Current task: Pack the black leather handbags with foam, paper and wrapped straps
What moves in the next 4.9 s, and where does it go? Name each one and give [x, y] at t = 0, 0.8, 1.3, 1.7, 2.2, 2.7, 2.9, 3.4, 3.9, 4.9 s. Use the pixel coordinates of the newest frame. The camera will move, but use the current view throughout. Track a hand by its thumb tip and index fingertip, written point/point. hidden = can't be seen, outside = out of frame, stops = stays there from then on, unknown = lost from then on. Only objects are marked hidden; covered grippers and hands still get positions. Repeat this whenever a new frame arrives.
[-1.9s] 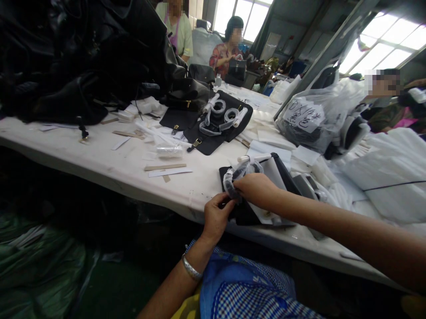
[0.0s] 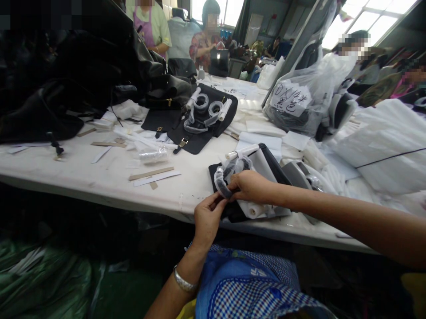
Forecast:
black leather handbag with wrapped straps: [252, 182] [250, 182] [249, 182] [252, 181] [251, 183] [249, 183] [248, 183] [248, 182] [255, 180] [269, 196]
small white and tan paper strip: hidden [228, 209] [234, 211] [234, 211] [237, 208] [231, 199] [227, 197] [227, 194] [232, 197] [244, 204]
left hand: [227, 199]/[228, 191] [224, 212]/[230, 214] [231, 202]/[227, 194] [231, 198]/[226, 192] [230, 196]/[223, 196] [227, 196]/[221, 197] [227, 196]/[223, 197] [227, 201]/[228, 196] [228, 197]/[231, 191] [246, 209]/[242, 201]
right hand: [233, 198]/[227, 196] [231, 198]/[228, 196] [231, 198]/[227, 196] [231, 198]/[226, 196] [245, 213]/[227, 197] [235, 200]/[230, 196] [233, 200]/[229, 199] [232, 198]/[228, 197] [238, 191]/[232, 193] [252, 216]/[245, 209]

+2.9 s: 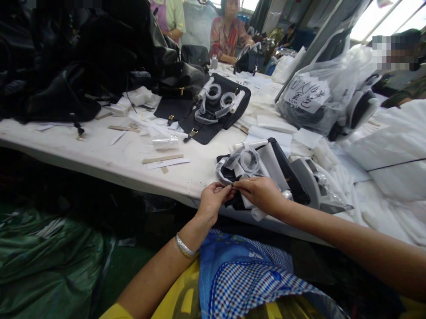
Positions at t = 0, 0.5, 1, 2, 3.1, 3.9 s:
black leather handbag with wrapped straps: [256, 174] [256, 173] [263, 172] [275, 187] [271, 182] [271, 182]
small white and tan paper strip: [234, 186] [234, 182] [239, 186] [250, 193] [244, 194] [244, 194]
left hand: [233, 184]/[229, 186] [233, 188]/[235, 184] [235, 185]/[238, 180] [251, 197]/[248, 190] [245, 195]/[246, 187] [241, 200]/[249, 188]
right hand: [239, 189]/[235, 188] [238, 186]/[234, 186] [245, 181]/[239, 182] [257, 203]/[250, 197] [247, 208]/[243, 198] [251, 206]/[243, 202]

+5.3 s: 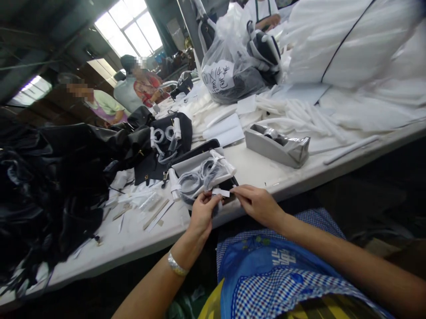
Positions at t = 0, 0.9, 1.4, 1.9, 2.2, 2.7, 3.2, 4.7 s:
small white and tan paper strip: [222, 192] [224, 192] [221, 195] [219, 196] [224, 195] [218, 195] [216, 196] [215, 201]
left hand: [223, 193]/[213, 193] [224, 189]/[221, 192] [222, 192]/[219, 193] [220, 191]/[217, 193] [220, 191]/[217, 192] [220, 192]/[216, 192] [217, 194]/[213, 194] [214, 201]/[212, 196]
right hand: [235, 194]/[228, 191] [226, 195]/[226, 199] [223, 196]/[224, 202] [218, 199]/[228, 213] [232, 198]/[232, 202] [224, 195]/[220, 198] [220, 197]/[220, 195] [213, 198]/[217, 197]

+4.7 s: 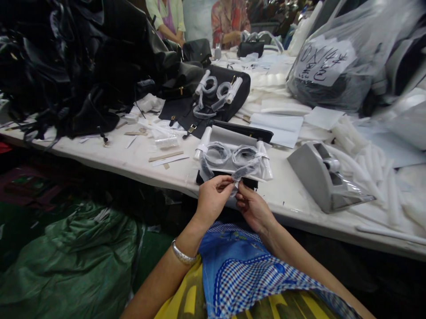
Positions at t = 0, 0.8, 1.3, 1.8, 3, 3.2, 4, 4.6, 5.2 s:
piece of clear tape: hidden hidden hidden hidden [365, 210] [328, 214] [235, 186] [236, 192] hidden
left hand: [235, 186]/[236, 181] [232, 189]/[236, 186] [233, 188]/[233, 189] [237, 186]/[233, 185] [238, 188]/[230, 186] [237, 188]/[233, 186] [233, 190]/[230, 183] [234, 191]/[233, 186] [238, 187]/[234, 185]
right hand: [238, 183]/[238, 184] [237, 182]/[233, 185] [237, 183]/[235, 186] [239, 185]/[232, 188] [380, 211]/[367, 215] [329, 212]/[324, 216] [234, 185]/[239, 192] [240, 192]/[240, 187] [239, 191]/[240, 186]

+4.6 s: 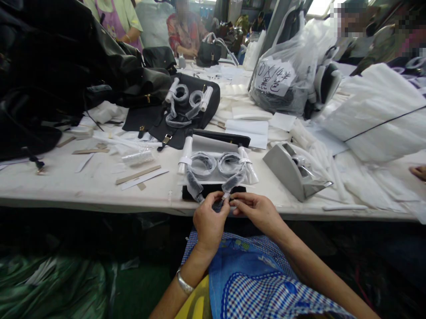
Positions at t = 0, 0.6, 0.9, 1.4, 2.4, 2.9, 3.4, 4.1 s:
black leather handbag with wrapped straps: [217, 166] [218, 166] [222, 165] [223, 165] [222, 172] [241, 174] [236, 188] [236, 186]
small white and tan paper strip: [226, 200] [229, 195] [230, 194] [231, 194] [244, 183] hidden hidden hidden
left hand: [226, 201]/[224, 195] [231, 196]/[225, 195] [231, 195]/[225, 194] [231, 197]/[228, 196] [186, 163]/[189, 164] [162, 150]/[177, 152] [199, 157]/[199, 162] [223, 230]/[228, 204]
right hand: [233, 202]/[231, 195] [231, 199]/[231, 194] [240, 201]/[238, 195] [238, 198]/[236, 186] [259, 172]/[252, 172] [299, 145]/[292, 150] [263, 143]/[259, 152] [271, 231]/[261, 207]

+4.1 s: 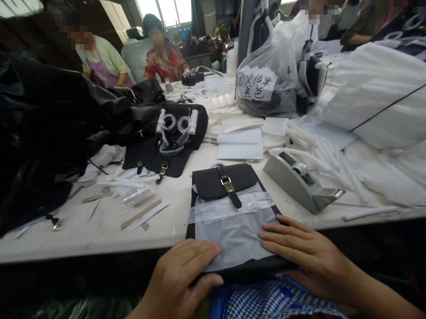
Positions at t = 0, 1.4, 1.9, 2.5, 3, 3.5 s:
black leather handbag with wrapped straps: [232, 222] [234, 229] [241, 227] [239, 194] [241, 190] [232, 191]
left hand: [222, 286]/[224, 251] [218, 159]/[214, 162] [238, 169]/[229, 170] [252, 171]/[244, 138] [218, 153]/[217, 134] [203, 146]/[215, 135]
right hand: [280, 270]/[262, 245] [265, 276]/[247, 241] [273, 285]/[267, 259] [272, 215]/[275, 191] [256, 143]/[237, 127] [224, 152]/[221, 142]

